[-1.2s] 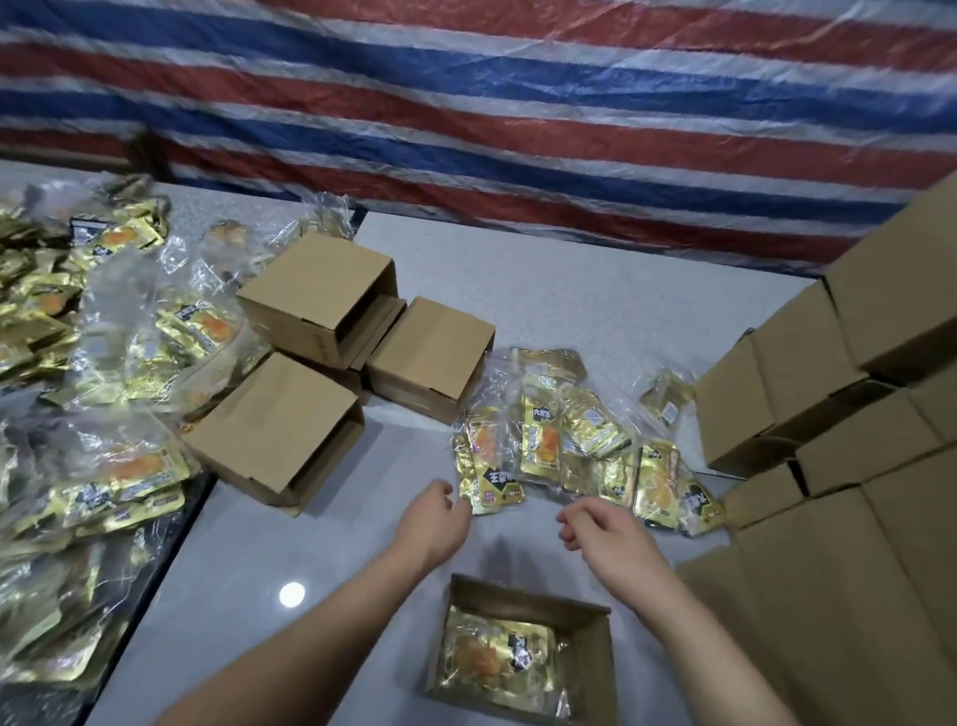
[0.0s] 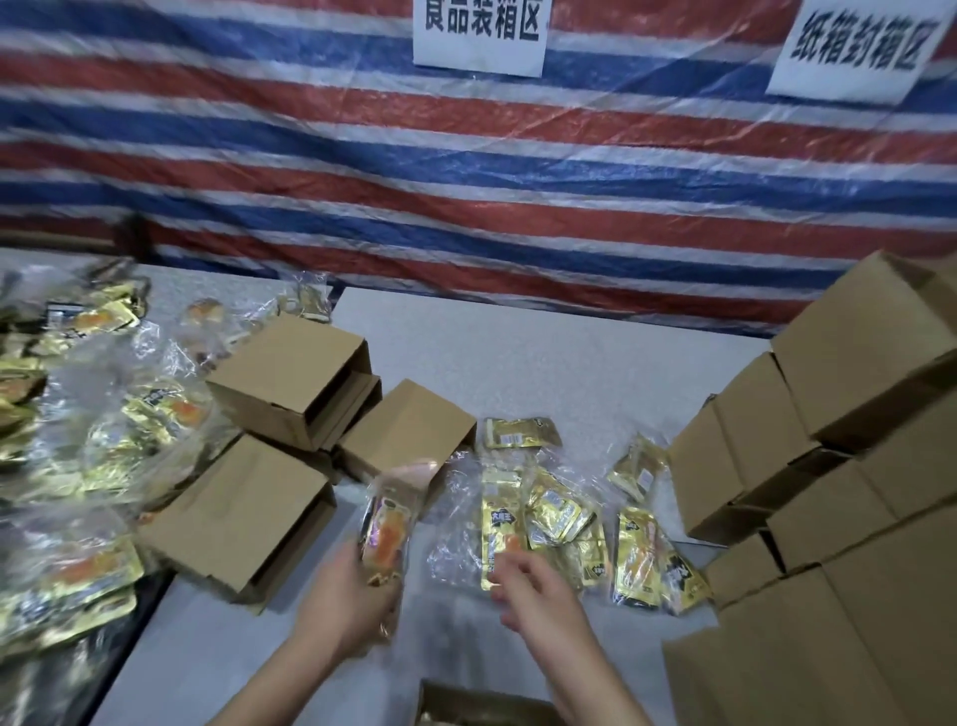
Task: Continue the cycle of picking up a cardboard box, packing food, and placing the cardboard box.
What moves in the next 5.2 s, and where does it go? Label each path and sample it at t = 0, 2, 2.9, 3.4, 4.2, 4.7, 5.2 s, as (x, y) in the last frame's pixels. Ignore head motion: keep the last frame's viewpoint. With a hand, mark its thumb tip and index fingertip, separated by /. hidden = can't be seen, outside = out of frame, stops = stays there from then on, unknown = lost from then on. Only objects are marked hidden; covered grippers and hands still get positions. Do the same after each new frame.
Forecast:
small cardboard box: (486, 707) hidden outside outside outside outside outside
clear bag of gold snack packets: (386, 539) hidden outside outside outside outside outside

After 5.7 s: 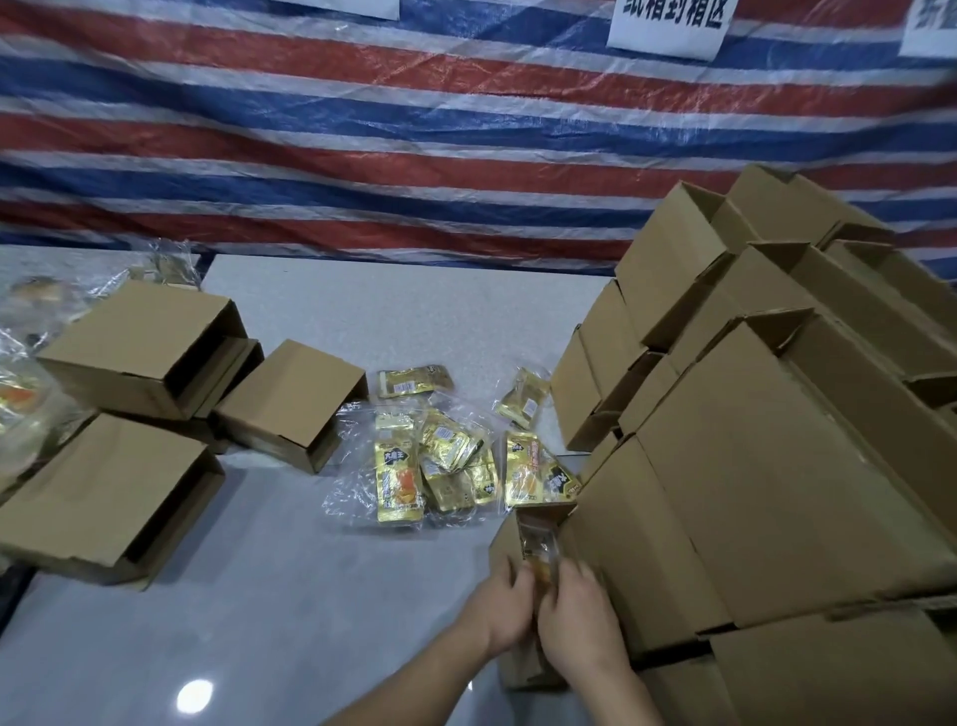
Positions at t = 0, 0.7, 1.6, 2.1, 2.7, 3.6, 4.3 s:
small cardboard box: (531, 596) (545, 572) (556, 579) stops
small cardboard box: (108, 498) (100, 492) (328, 627) (387, 632) (387, 632) (353, 667) (372, 676)
clear bag of gold snack packets: (538, 566) hidden (485, 582) stops
clear bag of gold snack packets: (396, 473) (396, 473) (396, 473) (396, 473) (397, 467) (373, 556) (331, 694)
left hand: (527, 558)/(514, 558) (151, 549)/(111, 477) (287, 590)/(285, 593) (349, 515)/(339, 507) (414, 493)/(378, 459) (315, 599)/(313, 560) (302, 633)/(320, 640)
right hand: (549, 581)/(546, 567) (477, 546)/(483, 525) (339, 576)/(367, 576) (392, 539)/(401, 572) (463, 492)/(456, 504) (350, 590)/(362, 532) outside/(343, 679)

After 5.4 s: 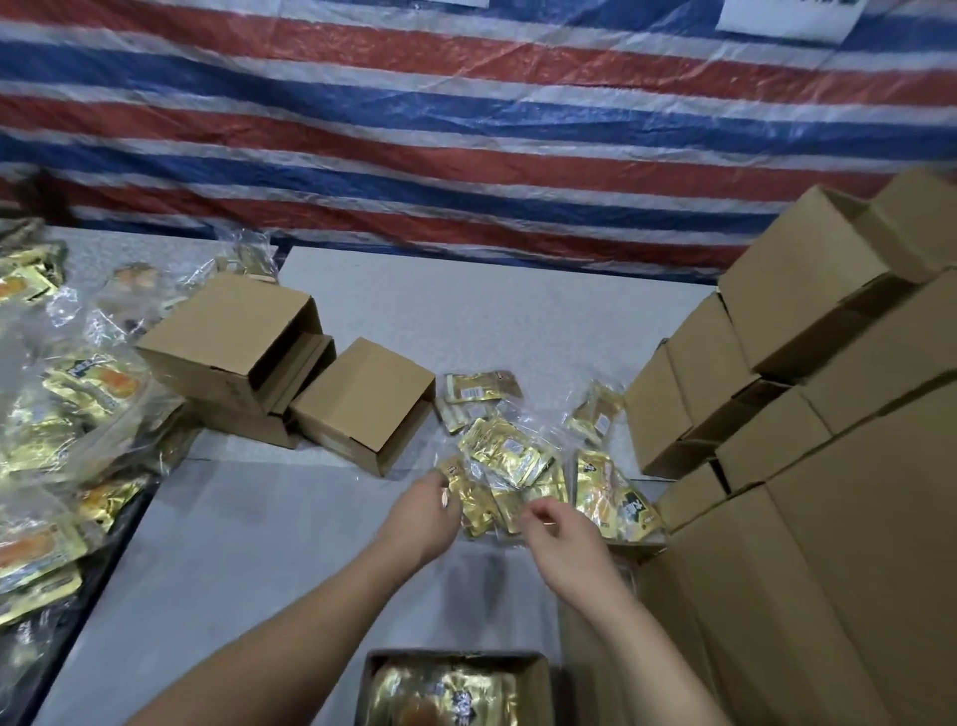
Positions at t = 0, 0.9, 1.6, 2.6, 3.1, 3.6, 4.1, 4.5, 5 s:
small cardboard box: (456, 692) (456, 692) (456, 692) (445, 708) (454, 713) (446, 700) (542, 566) (719, 608) (718, 642)
clear bag of gold snack packets: (505, 451) (518, 409) (514, 595) (429, 691) (463, 706) (448, 694) (526, 560) (689, 578) (690, 606)
left hand: (454, 489)/(449, 486) (524, 440)/(501, 395) (408, 605)/(405, 569) (388, 636)/(401, 637) (403, 619)/(417, 616) (431, 660)/(428, 675) (481, 506)/(479, 530) (649, 521)/(648, 562) (695, 549)/(662, 609)
right hand: (520, 512)/(510, 515) (553, 435)/(568, 425) (476, 596)/(478, 563) (413, 681)/(416, 722) (463, 636)/(460, 594) (482, 630)/(481, 629) (589, 506)/(590, 499) (773, 544)/(761, 513) (734, 559)/(770, 532)

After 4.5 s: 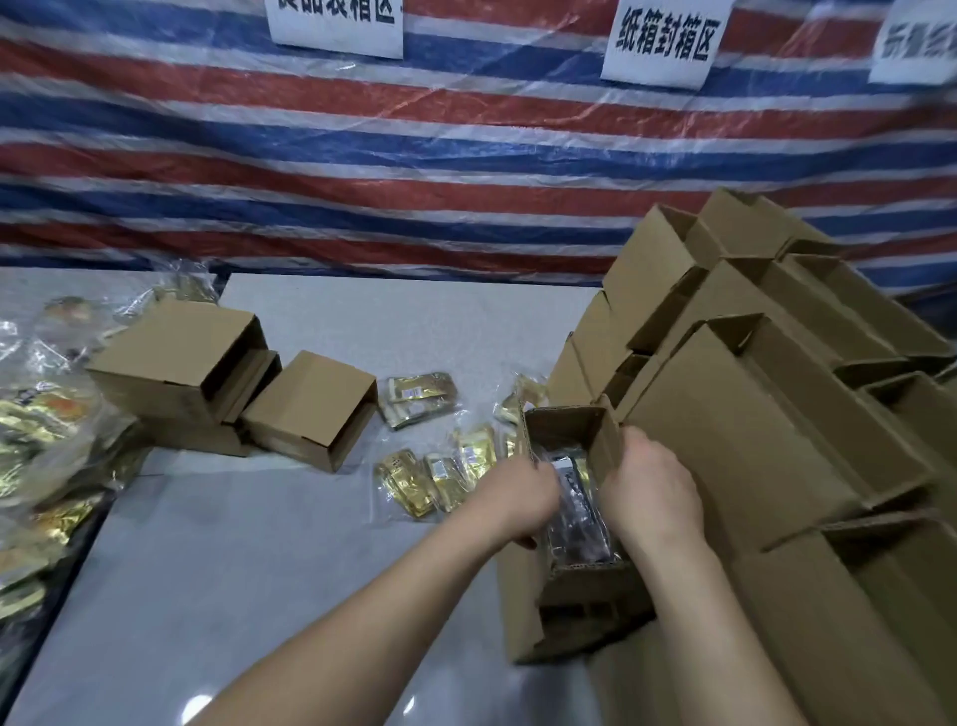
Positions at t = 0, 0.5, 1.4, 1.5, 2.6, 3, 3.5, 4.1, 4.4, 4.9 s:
small cardboard box: (576, 506) (576, 535) (583, 505) stops
small cardboard box: (309, 409) (309, 409) (309, 409) (309, 409) (320, 444) (318, 558) (337, 503) stops
clear bag of gold snack packets: (577, 509) (585, 535) (602, 527) stops
clear bag of gold snack packets: (405, 482) (405, 482) (405, 482) (405, 482) (405, 482) (405, 482) (403, 480) (388, 493) (339, 466) (404, 459)
clear bag of gold snack packets: (447, 482) (447, 482) (447, 482) (447, 482) (447, 482) (447, 482) (447, 482) (419, 483) (394, 492) hidden
left hand: (538, 464)/(542, 497) (576, 482)/(558, 534) (485, 490)/(480, 527) (433, 486)/(427, 513) (276, 433)/(299, 431) (313, 554)/(330, 557) (430, 474)/(360, 470) (380, 497)/(384, 503) (328, 463)/(335, 465) (392, 429)/(375, 421)
right hand: (624, 467)/(618, 448) (601, 484)/(630, 464) (535, 452)/(535, 456) (493, 453)/(491, 456) (385, 435)/(411, 405) (412, 543)/(412, 537) (435, 523)/(444, 515) (422, 497)/(421, 497) (371, 468)/(388, 459) (393, 428)/(373, 439)

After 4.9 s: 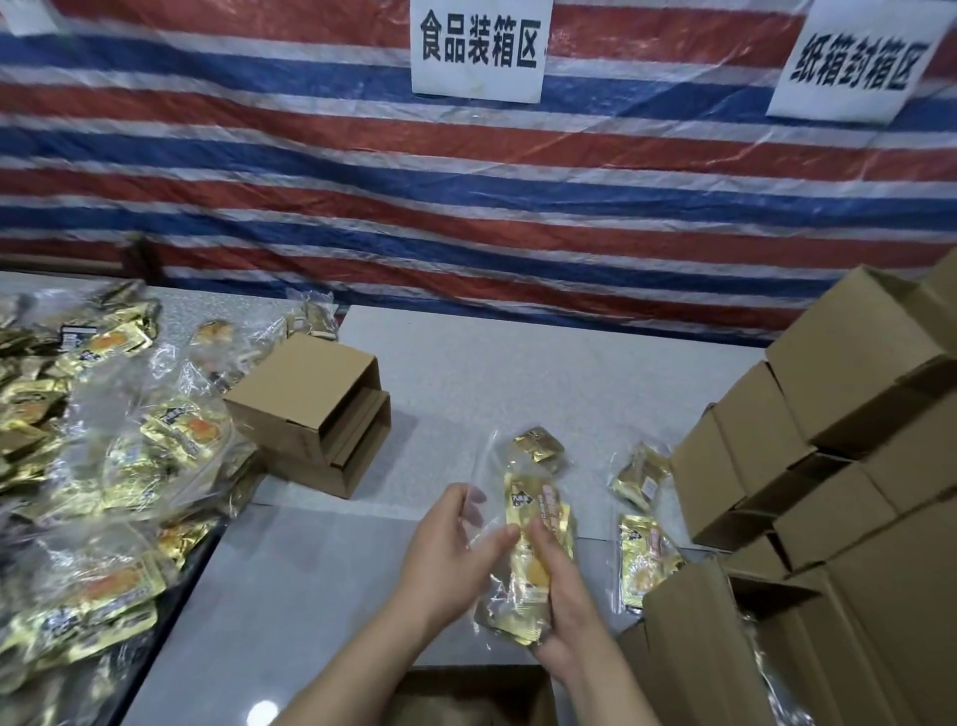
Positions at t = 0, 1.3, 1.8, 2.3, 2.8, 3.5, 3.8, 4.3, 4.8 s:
small cardboard box: (471, 699) outside outside (489, 725) (489, 725) (489, 725) (489, 725) outside outside
clear bag of gold snack packets: (523, 557) (434, 723) (469, 715) outside outside outside outside hidden hidden
clear bag of gold snack packets: hidden (487, 580) (487, 580) (486, 584) (484, 581) (533, 580) (532, 666) outside outside
left hand: (513, 519)/(492, 504) (425, 651)/(425, 673) (429, 661)/(426, 682) (485, 558)/(442, 538) (501, 586)/(469, 534) (550, 582)/(530, 502) (441, 654)/(436, 612) (424, 668)/(434, 678) (422, 672)/(430, 684)
right hand: (514, 518)/(485, 521) outside/(439, 710) outside (529, 617)/(511, 628) (572, 620)/(561, 627) (521, 529)/(490, 517) (485, 638)/(491, 593) outside outside

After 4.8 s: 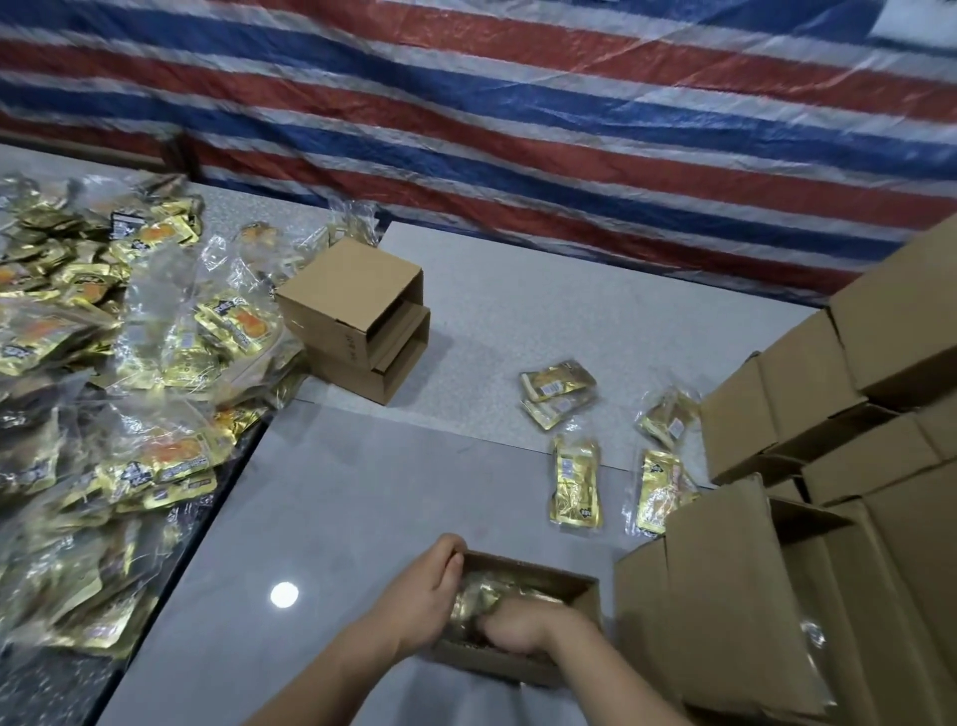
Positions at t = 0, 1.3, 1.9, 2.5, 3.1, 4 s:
small cardboard box: (513, 617) (499, 583) (789, 441) (830, 506) (823, 509) (939, 557)
clear bag of gold snack packets: (486, 602) (512, 602) (912, 469) outside outside outside
left hand: (461, 552)/(466, 564) (486, 587)/(493, 617) (873, 468)/(834, 449) outside outside (494, 461)/(498, 489)
right hand: (479, 618)/(471, 613) (566, 596)/(555, 568) outside outside outside (756, 424)/(734, 384)

